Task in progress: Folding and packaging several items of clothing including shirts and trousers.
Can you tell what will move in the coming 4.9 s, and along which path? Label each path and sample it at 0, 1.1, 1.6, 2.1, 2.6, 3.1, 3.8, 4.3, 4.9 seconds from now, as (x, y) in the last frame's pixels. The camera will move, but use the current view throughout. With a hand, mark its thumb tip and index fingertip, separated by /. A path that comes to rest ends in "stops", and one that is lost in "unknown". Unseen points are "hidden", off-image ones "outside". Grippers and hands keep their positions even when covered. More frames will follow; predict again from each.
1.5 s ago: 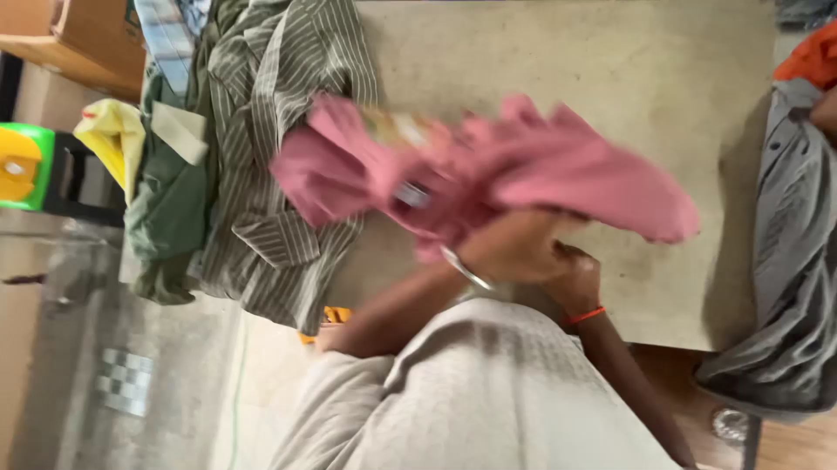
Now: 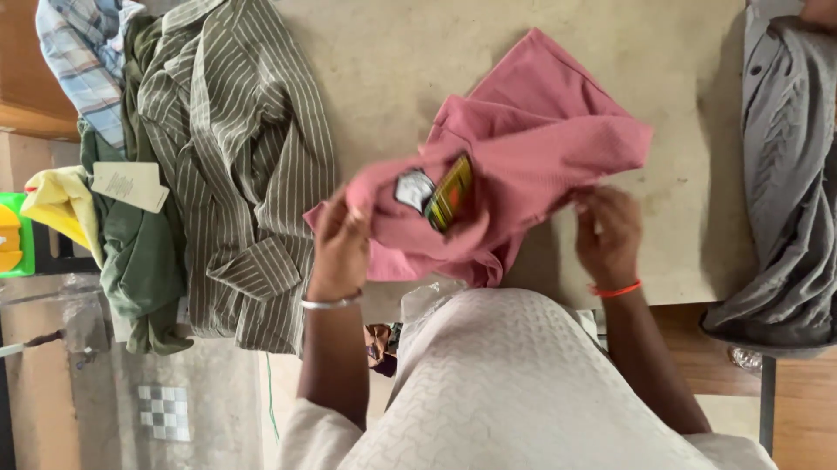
pink ribbed button-up shirt: (504, 170) (513, 172) (513, 300) (583, 158) (513, 158) (556, 95) (551, 139) (545, 146) (544, 144)
left hand: (363, 206)/(389, 175) (333, 196)/(331, 193) outside (296, 54)/(293, 73) (343, 260)/(327, 260) (383, 155)/(379, 149) (376, 252)/(379, 222) (388, 308)/(353, 235) (352, 277)/(326, 236)
right hand: (581, 207)/(580, 197) (697, 181)/(685, 168) unknown

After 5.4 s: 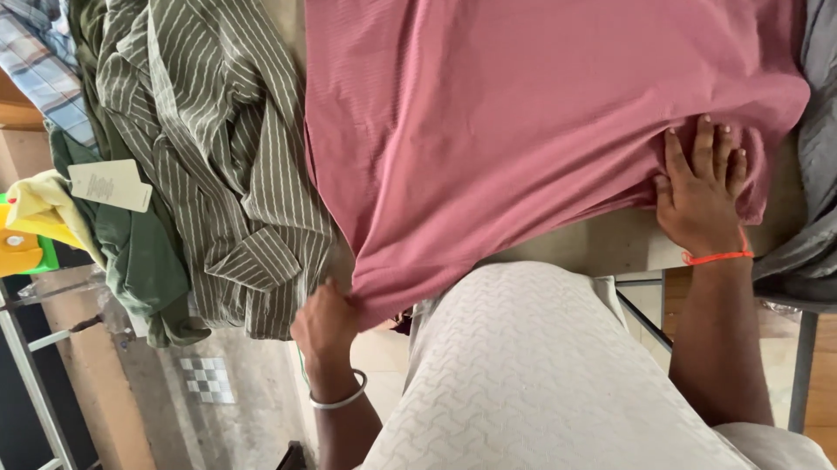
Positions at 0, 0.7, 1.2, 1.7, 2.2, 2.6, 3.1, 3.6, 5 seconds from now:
pink ribbed button-up shirt: (536, 104) (538, 114) (534, 51) (529, 89) (535, 109) (544, 127) (516, 144) (506, 144) (532, 113)
left hand: (345, 296)/(340, 298) (359, 194)/(325, 156) (369, 93)/(320, 53) (372, 224)/(322, 195) (387, 303)/(372, 282) (358, 318)/(344, 286) (367, 336)/(358, 287) (369, 318)/(333, 252) (399, 161)/(357, 126)
right hand: (657, 183)/(670, 139) (663, 176)/(704, 140) (669, 104)/(738, 58) (658, 204)/(713, 164) (659, 221)/(739, 154) (558, 235)/(573, 228) (433, 336)/(396, 257) (421, 293)/(384, 282) (536, 131)/(557, 73)

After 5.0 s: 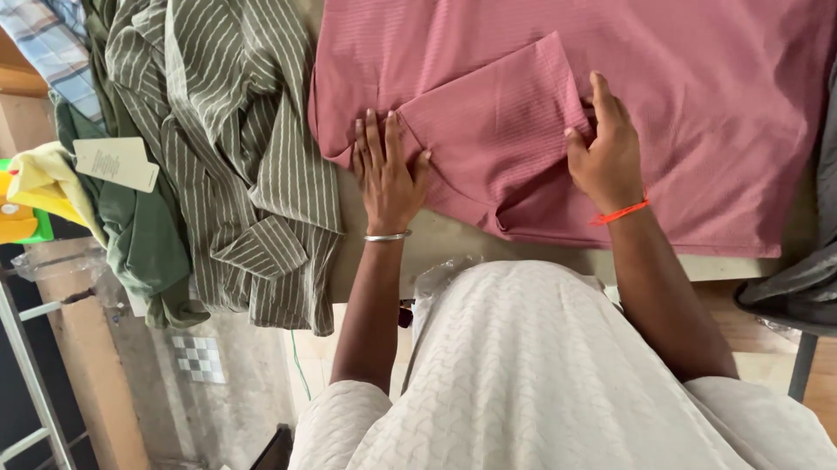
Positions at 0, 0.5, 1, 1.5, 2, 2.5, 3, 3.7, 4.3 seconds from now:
left hand: (426, 150)/(387, 111) (424, 177)/(383, 142) (474, 167)/(444, 123) (471, 170)/(442, 124) (475, 177)/(444, 139) (479, 179)/(448, 138) (486, 175)/(460, 130) (391, 52)/(395, 52) outside
right hand: (570, 129)/(600, 71) (571, 142)/(582, 107) (563, 152)/(581, 107) (560, 153)/(578, 110) (565, 150)/(598, 98) (570, 153)/(598, 104) (616, 193)/(672, 130) (722, 230)/(769, 212) (722, 222)/(766, 205)

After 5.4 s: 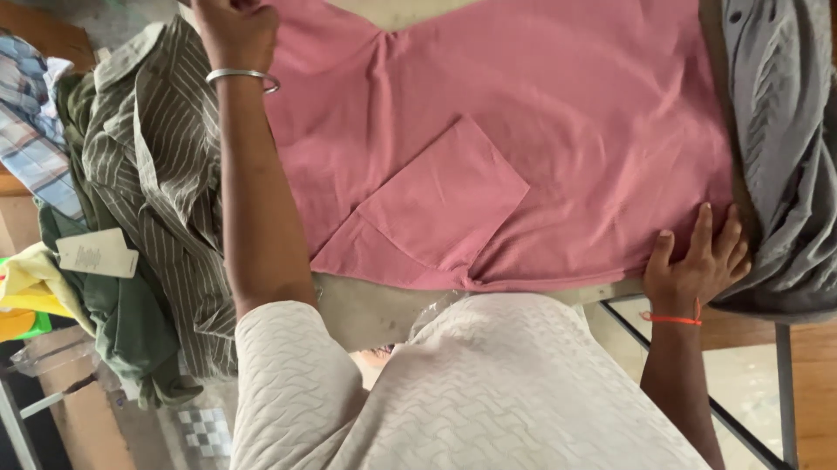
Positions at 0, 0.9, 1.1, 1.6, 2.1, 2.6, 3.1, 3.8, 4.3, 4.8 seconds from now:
pink ribbed button-up shirt: (510, 150) (522, 142) (515, 140) (492, 146) (489, 147) (502, 153) (488, 120) (489, 98) (480, 88) (474, 104)
left hand: (264, 13)/(259, 13) (424, 101)/(400, 46) (394, 119)/(380, 67) (344, 276)/(327, 240) (325, 264)/(324, 259) (315, 260)/(319, 255) (298, 190)/(303, 179) (314, 87)/(299, 64) (327, 54)/(320, 52) (342, 138)/(339, 138)
right hand: (662, 237)/(701, 211) (663, 232)/(706, 204) (658, 252)/(705, 212) (687, 265)/(696, 235) (726, 270)/(718, 253) (780, 227)/(775, 220) (779, 106)/(774, 100) outside outside (681, 15)/(676, 18)

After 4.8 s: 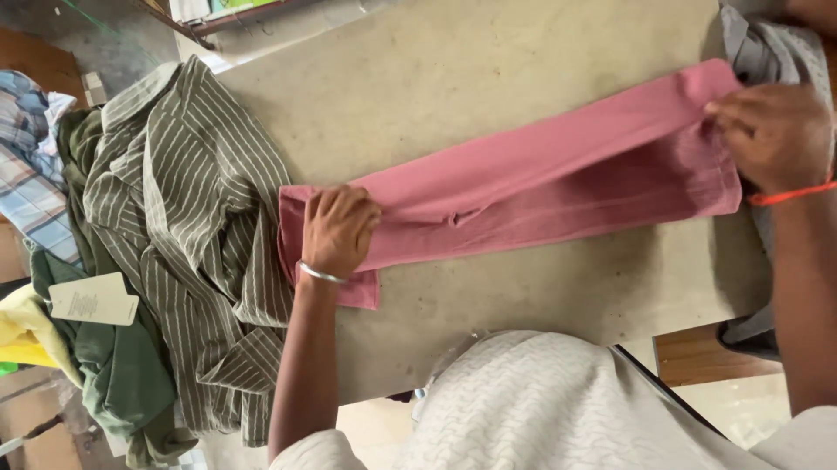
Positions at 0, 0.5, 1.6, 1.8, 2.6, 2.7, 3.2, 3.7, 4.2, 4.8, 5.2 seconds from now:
pink ribbed button-up shirt: (517, 185) (519, 207) (522, 245) (511, 229) (520, 251) (509, 252) (453, 192) (525, 223) (535, 237) (534, 250) (534, 250)
left hand: (377, 213)/(374, 212) (474, 258)/(436, 215) (501, 223)/(478, 164) (528, 313)/(533, 252) (553, 356)/(577, 347) (535, 342)/(559, 334) (456, 270)/(461, 247) (484, 306)/(485, 296) (480, 288)/(466, 289) (479, 381)/(487, 344) (475, 358)/(486, 348)
right hand: (723, 112)/(718, 114) (662, 179)/(678, 145) (687, 354)/(720, 335) (682, 348)/(703, 342) (723, 343)/(720, 313) (708, 323)/(699, 299) (547, 171)/(543, 138) (592, 315)/(596, 293) (593, 289)/(607, 277) (566, 388)/(560, 354) (583, 378)/(572, 362)

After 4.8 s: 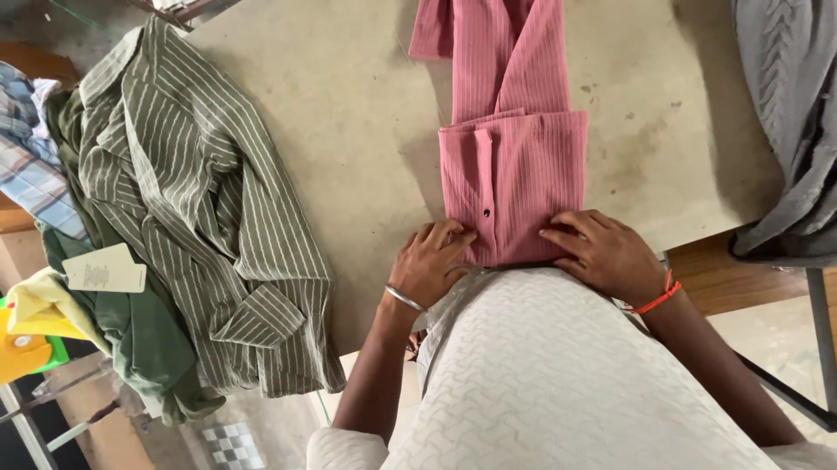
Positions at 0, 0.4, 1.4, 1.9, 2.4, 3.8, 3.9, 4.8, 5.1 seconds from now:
pink ribbed button-up shirt: (510, 137) (511, 137) (521, 189) (525, 151) (510, 167) (468, 164) (465, 160) stops
left hand: (469, 271)/(472, 233) (463, 251)/(473, 239) (483, 141)/(459, 128) (467, 125)/(458, 96) (393, 184)/(384, 165) (416, 179)/(408, 177) (410, 181)/(405, 179) (417, 170)/(407, 137) (414, 182)/(385, 149)
right hand: (554, 265)/(544, 231) (570, 254)/(557, 238) (578, 133)/(578, 128) (587, 117)/(589, 95) (535, 293)/(527, 276) (531, 159)/(541, 134) (532, 156)/(544, 132) (460, 181)/(462, 140) (452, 202)/(455, 138)

